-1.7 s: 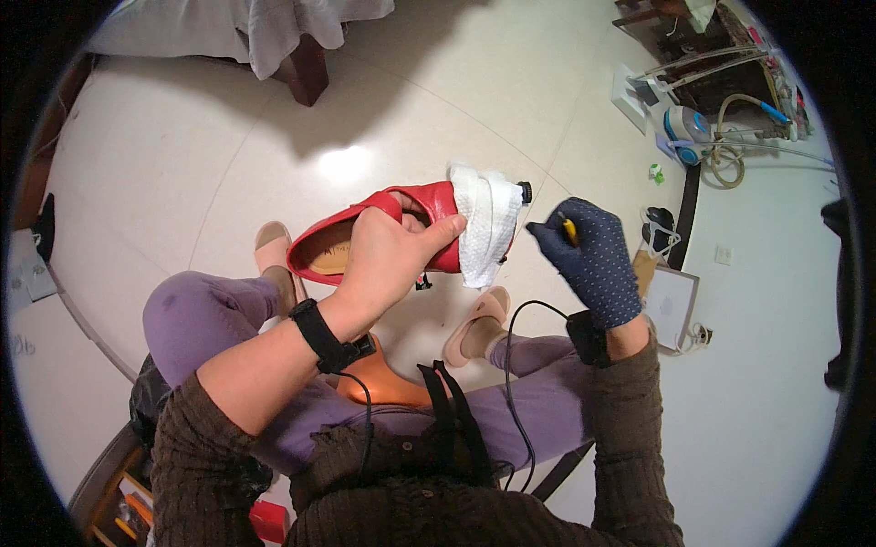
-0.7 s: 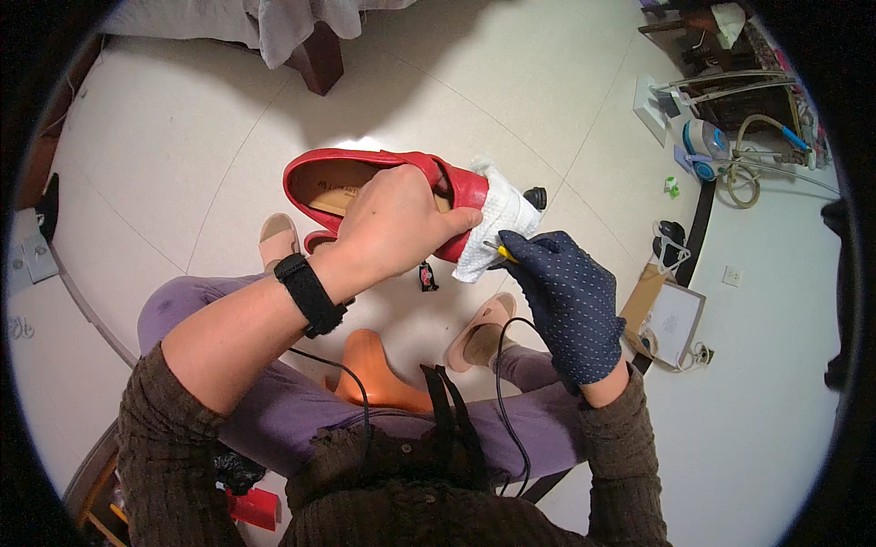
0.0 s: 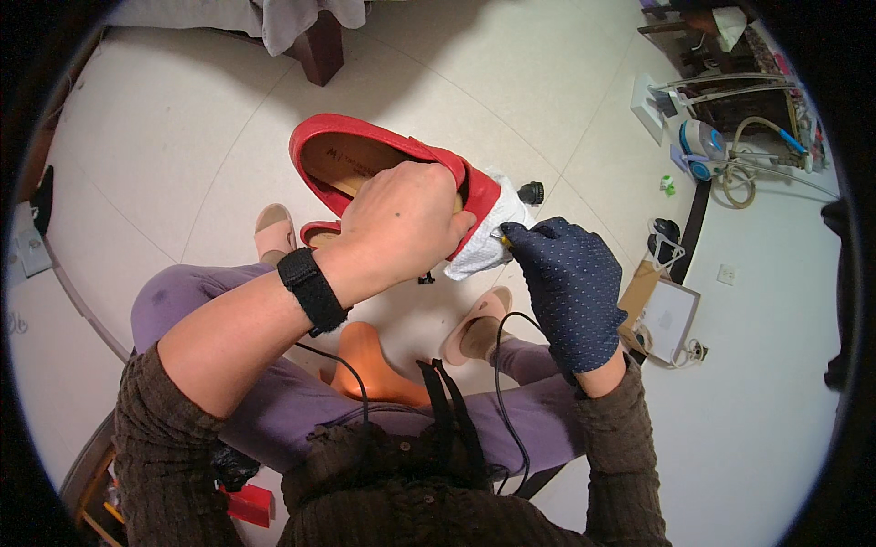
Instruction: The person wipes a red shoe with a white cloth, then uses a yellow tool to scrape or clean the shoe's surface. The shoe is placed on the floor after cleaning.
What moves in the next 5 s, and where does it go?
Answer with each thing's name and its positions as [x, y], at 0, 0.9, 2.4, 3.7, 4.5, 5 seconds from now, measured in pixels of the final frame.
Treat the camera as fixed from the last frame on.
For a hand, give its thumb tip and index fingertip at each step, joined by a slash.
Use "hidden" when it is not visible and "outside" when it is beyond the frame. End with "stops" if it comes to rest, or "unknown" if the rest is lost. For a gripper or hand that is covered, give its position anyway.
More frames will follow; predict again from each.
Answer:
red leather shoe: [397, 181] [402, 184] [404, 191] [405, 210] [410, 219] [401, 220]
white cloth: [495, 223] [507, 227] [520, 214] [529, 216] [526, 212] [523, 229]
left hand: [467, 218]/[428, 215] [466, 216]/[432, 219] [474, 210]/[440, 225] [463, 221]/[442, 224] [462, 227]/[453, 210] [469, 230]/[442, 232]
right hand: [535, 258]/[514, 231] [550, 263]/[520, 238] [554, 259]/[524, 229] [566, 269]/[542, 242] [569, 275]/[544, 242] [557, 268]/[531, 245]

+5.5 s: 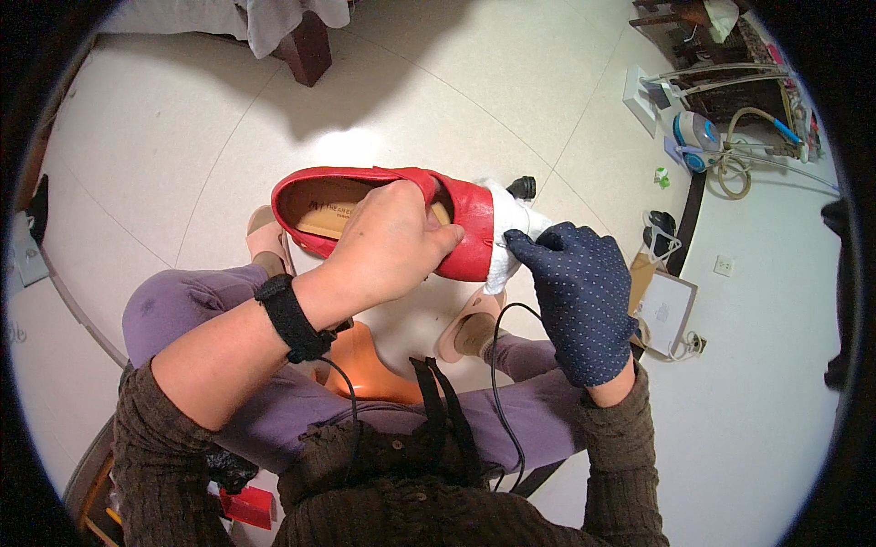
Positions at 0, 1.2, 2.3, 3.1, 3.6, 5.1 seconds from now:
red leather shoe: [386, 219] [387, 218] [386, 214] [399, 227] [404, 227] [419, 252]
white cloth: [511, 227] [508, 227] [511, 219] [507, 205] [507, 188] [532, 264]
yellow utility knife: hidden hidden hidden hidden [543, 252] [562, 274]
left hand: [453, 230]/[427, 232] [456, 235]/[424, 240] [451, 229]/[430, 220] [445, 230]/[431, 230] [442, 226]/[434, 221] [501, 255]/[465, 252]
right hand: [543, 268]/[514, 244] [540, 273]/[509, 246] [547, 268]/[512, 237] [566, 268]/[540, 242] [564, 270]/[547, 243] [494, 313]/[503, 225]

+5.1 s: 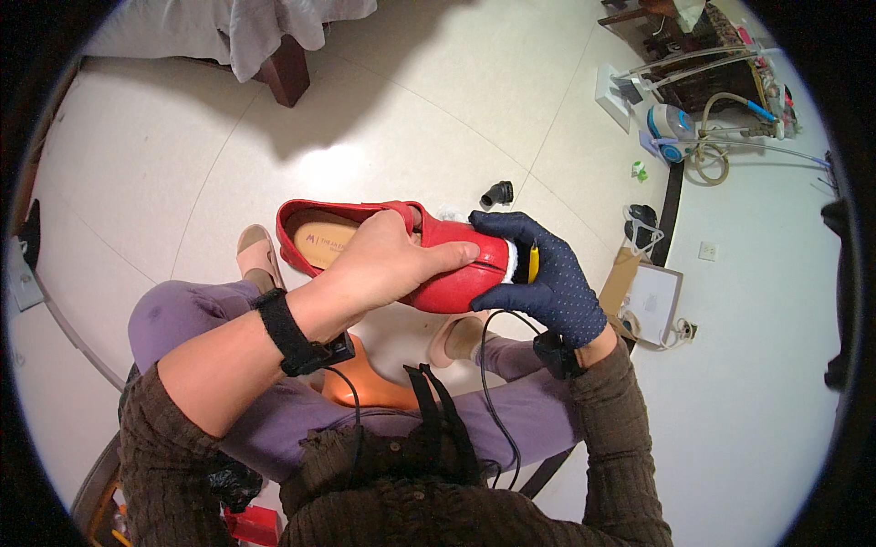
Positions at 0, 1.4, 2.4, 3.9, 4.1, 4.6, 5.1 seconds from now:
red leather shoe: [397, 253] [400, 256] [402, 253] [425, 280] stops
white cloth: [504, 256] [458, 208] [469, 204] [457, 222] [457, 223] [461, 232] [465, 227]
left hand: [473, 249]/[441, 251] [459, 305]/[429, 253] [465, 305]/[446, 234] [504, 298]/[499, 288] [505, 299]/[500, 288] [508, 303]/[501, 289] [514, 299]/[504, 297]
right hand: [471, 305]/[474, 222] [488, 262]/[492, 238] [494, 257]/[499, 244] [495, 246]/[490, 233] [495, 250]/[490, 237] [496, 255]/[490, 243] [504, 250]/[500, 238]

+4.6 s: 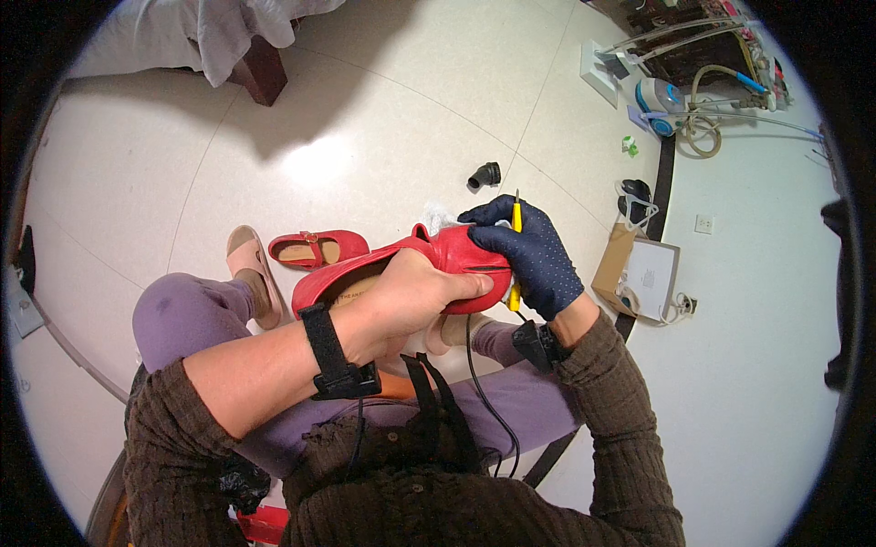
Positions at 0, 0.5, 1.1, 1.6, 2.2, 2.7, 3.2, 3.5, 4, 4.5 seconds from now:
red leather shoe: [407, 271] [409, 271] [419, 276] [423, 281] [434, 270] [400, 262] [379, 268] [379, 267] [379, 268] [386, 265]
white cloth: [439, 216] [442, 210] [418, 213] stops
yellow utility knife: [516, 250] [523, 250] [557, 256] [550, 268] [582, 257] [541, 238] [477, 253] [485, 253] [474, 258] [487, 259]
left hand: [491, 285]/[485, 272] [497, 280]/[487, 279] [493, 283]/[489, 287] [496, 276]/[495, 292] [505, 267]/[503, 284] [470, 264]/[472, 267] [448, 272]/[449, 264] [450, 271]/[449, 262] [451, 267]/[438, 286] [459, 270]/[448, 280]
right hand: [477, 237]/[471, 225] [484, 232]/[480, 219] [509, 260]/[497, 242] [510, 261]/[498, 251] [569, 204]/[550, 182] [534, 252]/[520, 206] [505, 262]/[480, 236] [503, 263]/[483, 241] [502, 264]/[482, 249] [515, 269]/[493, 253]

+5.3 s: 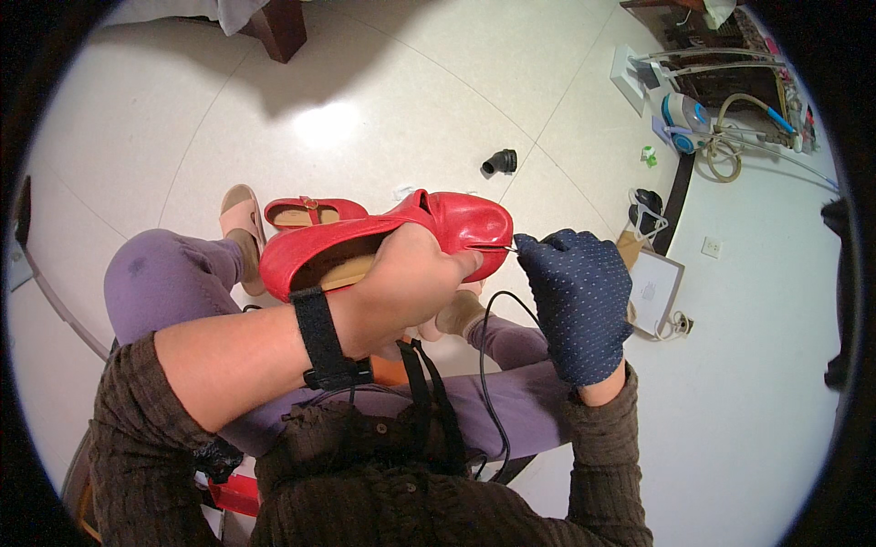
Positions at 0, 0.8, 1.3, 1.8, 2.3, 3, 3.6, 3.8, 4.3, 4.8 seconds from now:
red leather shoe: [390, 243] [391, 244] [391, 240] [383, 237] [387, 229] [399, 225] [407, 235] [405, 241] [398, 249] [379, 200]
yellow utility knife: [513, 250] [487, 251] [522, 249] [560, 280] [553, 286] [556, 267] [558, 247] [542, 251] [529, 269] [541, 272]
left hand: [472, 253]/[460, 269] [474, 254]/[455, 281] [470, 247]/[463, 259] [463, 249]/[455, 239] [471, 235]/[471, 224] [482, 225]/[469, 239] [478, 237]/[473, 229] [472, 257]/[467, 238] [445, 239]/[446, 242] [389, 163]/[408, 178]
right hand: [534, 270]/[521, 248] [517, 273]/[496, 245] [540, 263]/[529, 246] [544, 249]/[528, 246] [529, 250]/[515, 239] [460, 295]/[467, 263] [489, 264]/[519, 170] [473, 274]/[491, 181] [475, 227]/[475, 186] [532, 204]/[507, 177]

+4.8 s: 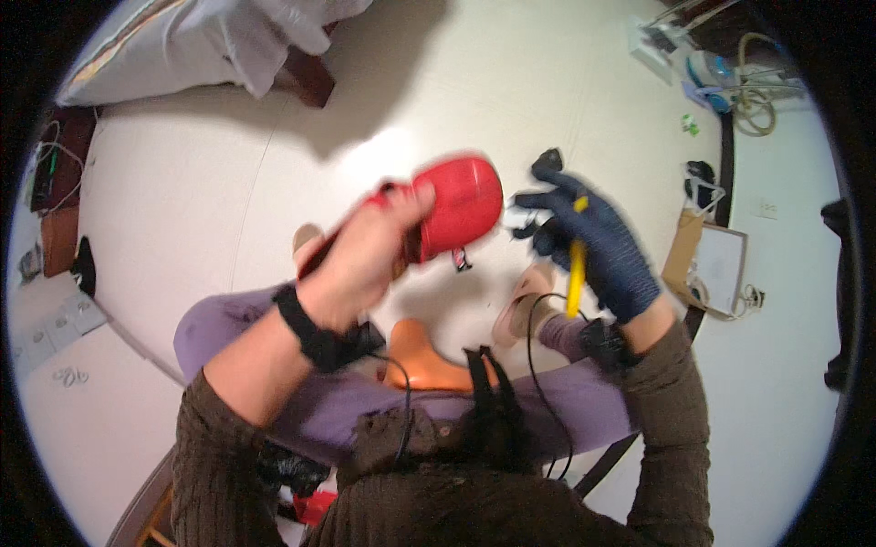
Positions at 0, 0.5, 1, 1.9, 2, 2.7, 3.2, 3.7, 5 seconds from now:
red leather shoe: [418, 219] [346, 189] [383, 184] stops
red leather shoe: [377, 238] [377, 238] [389, 225] [505, 237] [526, 265] [424, 482] [406, 467] [404, 471] [394, 440]
yellow utility knife: [578, 260] [615, 264] [641, 255] [577, 235] [585, 243] [571, 303] [576, 304] [577, 310] [578, 293]
left hand: [422, 186]/[444, 195] [367, 177]/[367, 188] [409, 227]/[403, 229] [465, 230]/[459, 225] [470, 237]/[464, 227] [524, 238]/[503, 237] [513, 233]/[496, 247] [527, 265]/[507, 259] [511, 271]/[498, 267]
right hand: [553, 197]/[532, 176] [625, 182]/[586, 168] [659, 178]/[624, 161] [522, 255]/[538, 176] [526, 256]/[529, 195] [516, 304]/[503, 256] [526, 287]/[504, 263] [520, 298]/[501, 271] [511, 323]/[502, 281]

